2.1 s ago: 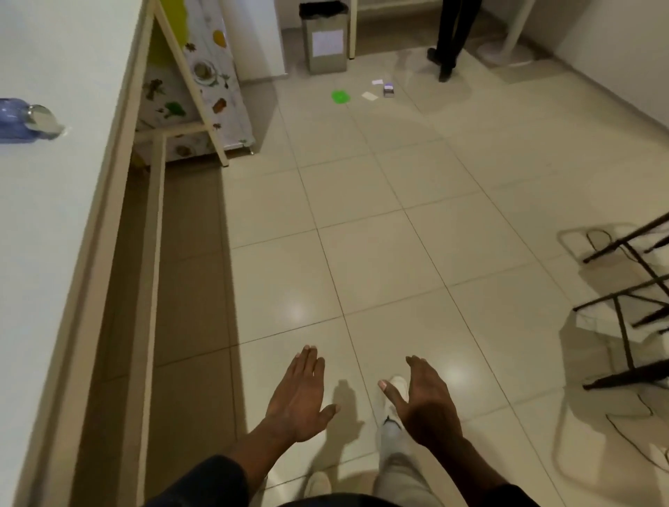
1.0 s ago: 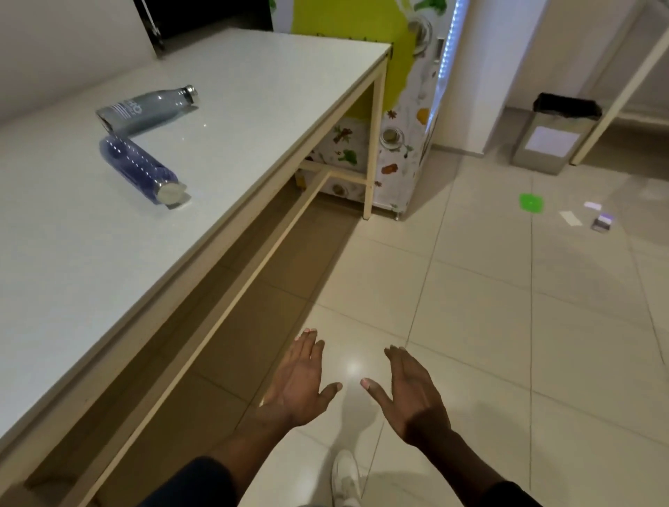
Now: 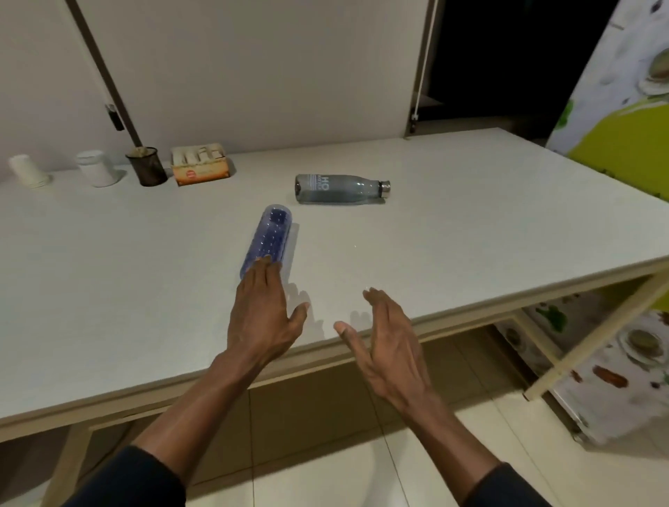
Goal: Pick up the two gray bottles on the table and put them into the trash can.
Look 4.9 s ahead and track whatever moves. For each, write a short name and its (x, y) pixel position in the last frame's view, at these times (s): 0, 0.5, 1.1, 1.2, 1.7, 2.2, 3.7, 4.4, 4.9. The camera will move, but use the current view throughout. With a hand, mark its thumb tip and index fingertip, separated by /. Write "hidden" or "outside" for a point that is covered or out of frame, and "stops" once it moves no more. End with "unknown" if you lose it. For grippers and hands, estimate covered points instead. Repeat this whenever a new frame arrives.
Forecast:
purple-blue textured bottle: (268, 240) (273, 227) (267, 232) (270, 234) (218, 271) (97, 394) outside outside outside
gray H2O bottle: (340, 189) (340, 189) (338, 188) (342, 191) (292, 201) (198, 259) outside outside outside
left hand: (306, 298)/(274, 258) (294, 243)/(265, 223) (283, 243)/(255, 218) (285, 247)/(256, 221) (255, 266)/(207, 253) (156, 369)/(58, 391) outside outside outside
right hand: (340, 319)/(364, 287) (336, 224)/(357, 200) (341, 203)/(348, 173) (343, 206)/(349, 177) (301, 216)/(307, 191) (209, 271)/(208, 241) outside outside outside

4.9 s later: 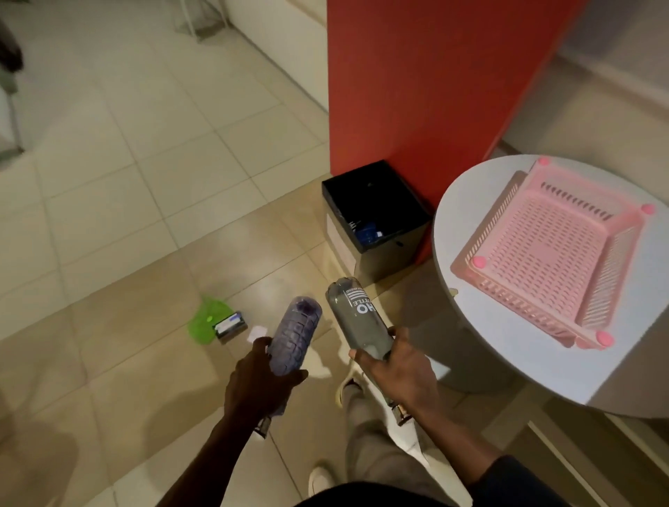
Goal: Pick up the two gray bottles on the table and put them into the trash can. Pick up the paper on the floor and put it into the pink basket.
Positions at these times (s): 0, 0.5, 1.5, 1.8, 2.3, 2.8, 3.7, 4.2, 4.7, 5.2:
purple-blue textured bottle: (289, 350) (306, 272) (338, 212) (349, 223) (370, 223) (367, 231) stops
gray H2O bottle: (366, 332) (370, 278) (362, 259) (369, 260) (383, 249) (383, 249) (383, 249) hidden hidden hidden
left hand: (309, 371)/(275, 343) (336, 243)/(310, 223) (338, 156)/(331, 158) (350, 173)/(341, 172) (357, 189)/(353, 176) (321, 196)/(332, 180) (331, 214)/(322, 188) (300, 268)/(280, 245) (201, 341)/(182, 311) (187, 365)/(174, 333)
right hand: (352, 352)/(386, 334) (371, 238)/(395, 240) (355, 176)/(359, 198) (359, 183)/(363, 202) (357, 198)/(369, 212) (329, 198)/(348, 201) (341, 213)/(358, 203) (304, 255)/(317, 236) (216, 318)/(236, 294) (223, 341)/(242, 318)

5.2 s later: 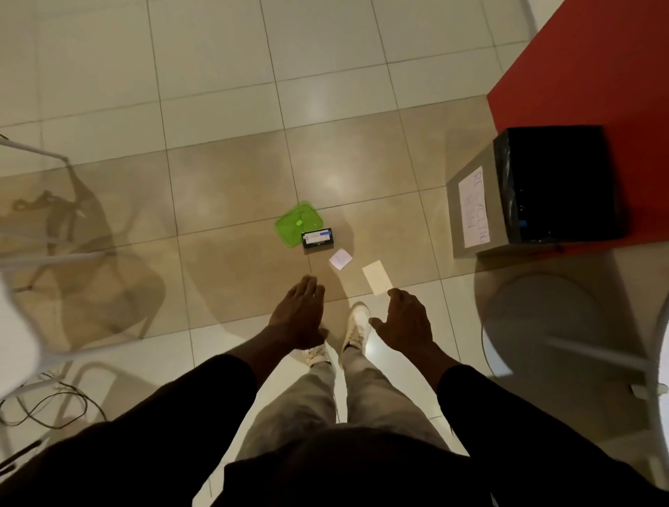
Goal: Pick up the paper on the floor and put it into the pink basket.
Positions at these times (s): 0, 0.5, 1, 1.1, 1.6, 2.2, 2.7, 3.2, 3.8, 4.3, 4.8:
small white paper note: (341, 259) (341, 259) (341, 259) (341, 259) (344, 257) (345, 263) (347, 270) (368, 254) (424, 295) (597, 320) outside
tan paper sheet: (377, 277) (377, 277) (377, 277) (377, 277) (374, 273) (374, 280) (383, 281) (426, 274) (510, 348) outside outside
left hand: (330, 329)/(319, 283) (345, 300)/(337, 261) (335, 274)/(329, 259) (336, 274)/(331, 261) (340, 265)/(334, 255) (346, 268)/(340, 266) (344, 274)/(339, 274) (364, 261)/(358, 261) (420, 304)/(400, 304) (594, 329)/(589, 327) outside
right hand: (371, 318)/(393, 297) (383, 296)/(402, 281) (373, 280)/(386, 271) (371, 282)/(383, 274) (374, 281)/(385, 271) (374, 284)/(381, 284) (385, 283)/(391, 283) (431, 284)/(437, 279) (529, 378)/(531, 352) outside outside

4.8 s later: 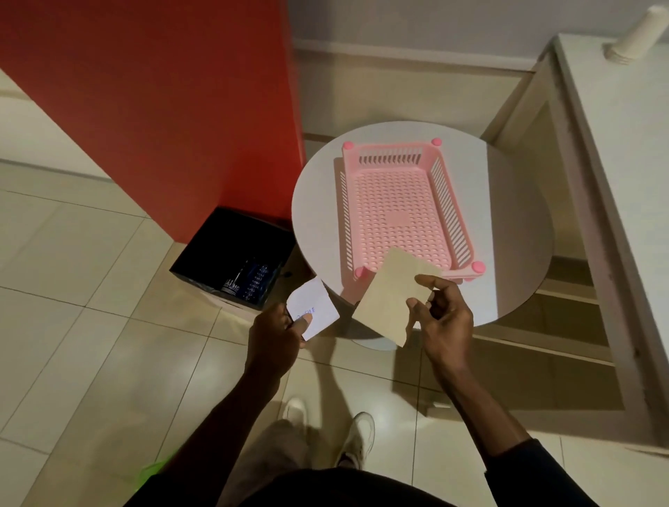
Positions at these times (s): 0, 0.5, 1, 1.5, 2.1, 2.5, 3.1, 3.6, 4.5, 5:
small white paper note: (313, 307) (329, 249) (335, 209) (347, 200) (343, 196) (350, 196) (367, 198) (414, 171) (408, 179) (408, 179)
tan paper sheet: (397, 296) (402, 259) (398, 222) (394, 186) (377, 181) stops
left hand: (307, 315)/(301, 324) (325, 253)/(326, 249) (332, 211)/(328, 212) (346, 201)/(335, 214) (338, 199)/(327, 206) (342, 197)/(336, 202) (356, 198)/(348, 198) (356, 214)/(345, 212) (340, 214)/(326, 218) (284, 246)/(263, 250)
right hand: (413, 302)/(423, 283) (415, 261)/(419, 246) (401, 226)/(410, 222) (394, 193)/(398, 187) (383, 188)/(383, 182) (378, 179)/(388, 182) (379, 197)/(382, 199) (409, 171)/(406, 180) (365, 187)/(371, 195) (283, 237)/(297, 217)

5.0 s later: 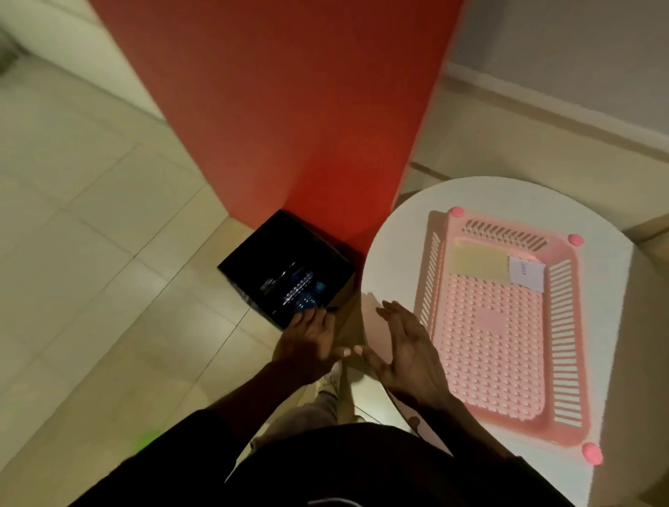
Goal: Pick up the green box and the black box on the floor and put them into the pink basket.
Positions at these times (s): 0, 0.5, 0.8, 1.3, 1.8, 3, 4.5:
green translucent plastic box: (148, 439) (148, 439) (148, 439) (148, 439) (148, 439) (148, 439) outside
small black labeled box: hidden (173, 464) (173, 464) (173, 464) (173, 464) (166, 462) outside
left hand: (355, 344)/(327, 321) (260, 485)/(212, 442) outside outside outside (120, 494)/(110, 483) outside
right hand: (360, 342)/(382, 310) (277, 473)/(289, 399) outside/(225, 454) outside outside (164, 490)/(160, 458) outside

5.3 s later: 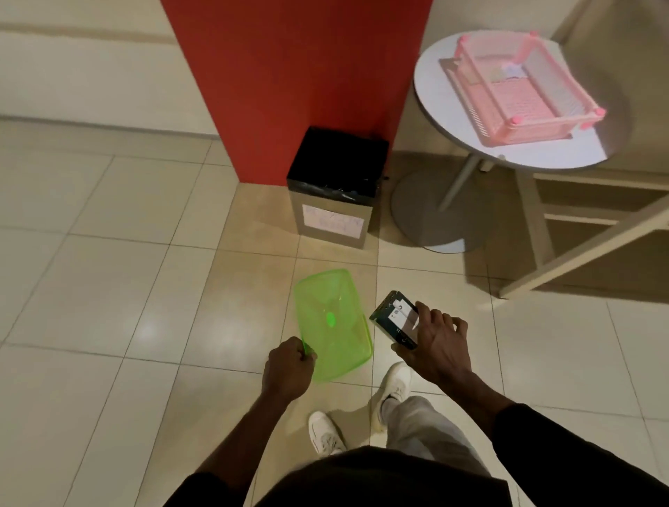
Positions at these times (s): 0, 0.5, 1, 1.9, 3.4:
green translucent plastic box: (331, 322) (432, 267) (492, 212) (519, 77) (503, 103)
small black labeled box: (400, 321) (508, 278) (568, 235) (608, 92) (547, 81)
left hand: (313, 354)/(309, 358) (411, 286)/(406, 292) (475, 222)/(468, 230) (510, 79)/(500, 89) (524, 122)/(507, 106)
right hand: (394, 344)/(422, 305) (498, 298)/(527, 274) (558, 244)/(586, 230) (593, 96)/(629, 92) (538, 87)/(553, 79)

